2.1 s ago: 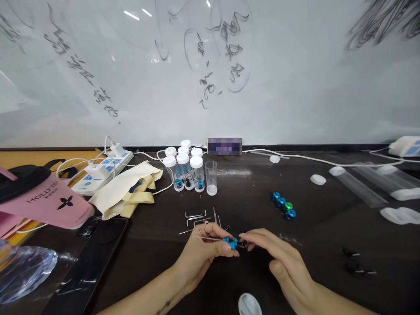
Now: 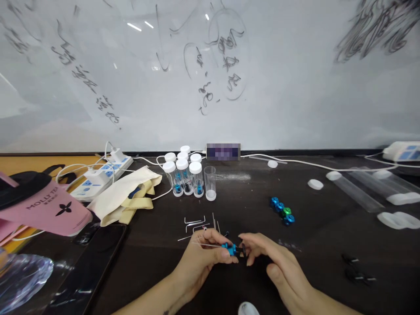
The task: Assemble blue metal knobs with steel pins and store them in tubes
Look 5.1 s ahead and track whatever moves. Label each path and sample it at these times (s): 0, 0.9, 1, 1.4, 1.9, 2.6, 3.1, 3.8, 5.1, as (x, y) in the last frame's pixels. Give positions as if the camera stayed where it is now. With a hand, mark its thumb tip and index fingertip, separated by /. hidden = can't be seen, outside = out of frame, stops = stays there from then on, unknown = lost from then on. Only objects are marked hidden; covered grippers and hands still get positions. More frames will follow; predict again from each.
right hand: (274, 271)/(243, 238) (273, 271)/(241, 245) (273, 271)/(242, 244) (273, 274)/(243, 245) (273, 273)/(242, 245) (272, 272)/(243, 242) (251, 266)/(242, 247) (248, 261)/(242, 245) (250, 258)/(240, 248)

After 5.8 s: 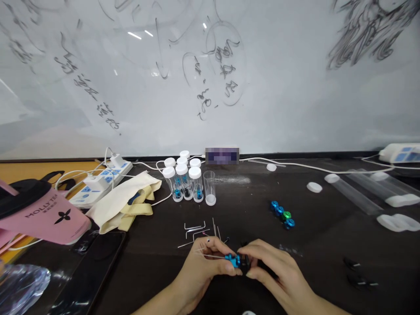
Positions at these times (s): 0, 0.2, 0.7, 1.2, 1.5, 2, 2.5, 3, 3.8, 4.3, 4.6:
right hand: (250, 270)/(240, 259) (253, 269)/(242, 260) (252, 270)/(244, 250) (253, 264)/(242, 253) (246, 271)/(241, 253) (248, 269)/(242, 260) (248, 267)/(242, 258) (249, 265)/(242, 252) (249, 267)/(243, 257) stops

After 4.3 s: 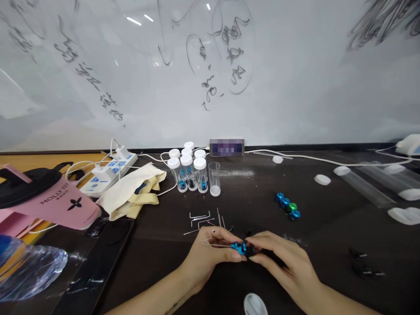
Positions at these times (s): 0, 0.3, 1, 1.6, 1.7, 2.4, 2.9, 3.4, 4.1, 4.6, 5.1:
left hand: (245, 259)/(239, 243) (245, 257)/(239, 244) (242, 250)/(238, 238) (243, 252)/(238, 240) (243, 252)/(238, 240) (244, 254)/(239, 242) (244, 254)/(239, 242) (244, 253)/(239, 241) (247, 259)/(241, 245) (244, 255)/(240, 242) (243, 252)/(239, 242)
right hand: (256, 255)/(248, 244) (255, 256)/(247, 246) (264, 255)/(249, 240) (268, 257)/(249, 239) (268, 256)/(251, 236) (270, 258)/(250, 240) (271, 259)/(249, 241) (273, 259)/(250, 240) (254, 252)/(246, 246) (253, 253)/(247, 246) (255, 253)/(247, 242)

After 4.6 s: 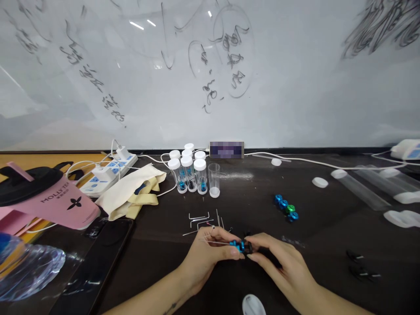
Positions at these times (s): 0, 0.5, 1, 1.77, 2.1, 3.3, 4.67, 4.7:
right hand: (252, 253)/(246, 246) (253, 253)/(246, 243) (260, 254)/(247, 245) (266, 257)/(247, 240) (266, 255)/(247, 237) (268, 256)/(246, 242) stops

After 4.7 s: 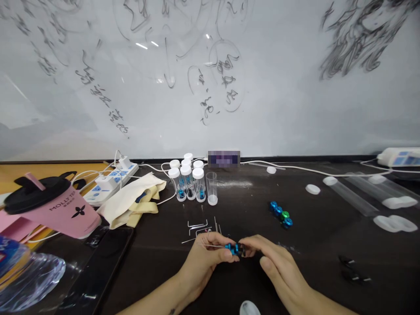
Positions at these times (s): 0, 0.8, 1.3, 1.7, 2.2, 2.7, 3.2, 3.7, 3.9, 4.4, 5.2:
right hand: (262, 260)/(242, 247) (261, 261)/(242, 248) (260, 261)/(240, 245) (260, 266)/(240, 246) (262, 262)/(242, 243) (261, 259)/(242, 244) (255, 252)/(241, 242) (259, 255)/(242, 246) (259, 256)/(241, 247) (260, 257)/(242, 242) (245, 259)/(240, 253)

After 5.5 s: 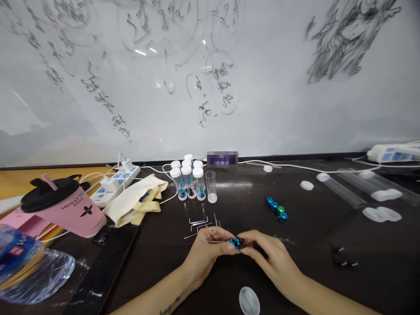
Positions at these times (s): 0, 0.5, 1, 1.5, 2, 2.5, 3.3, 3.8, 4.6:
left hand: (237, 248)/(234, 239) (233, 241)/(231, 237) stops
right hand: (242, 248)/(237, 243) (249, 246)/(240, 229) (253, 244)/(241, 233) (252, 244)/(239, 240) (252, 244)/(239, 241) (252, 243)/(239, 234) (252, 244)/(238, 238) (252, 243)/(238, 239) (253, 244)/(237, 234)

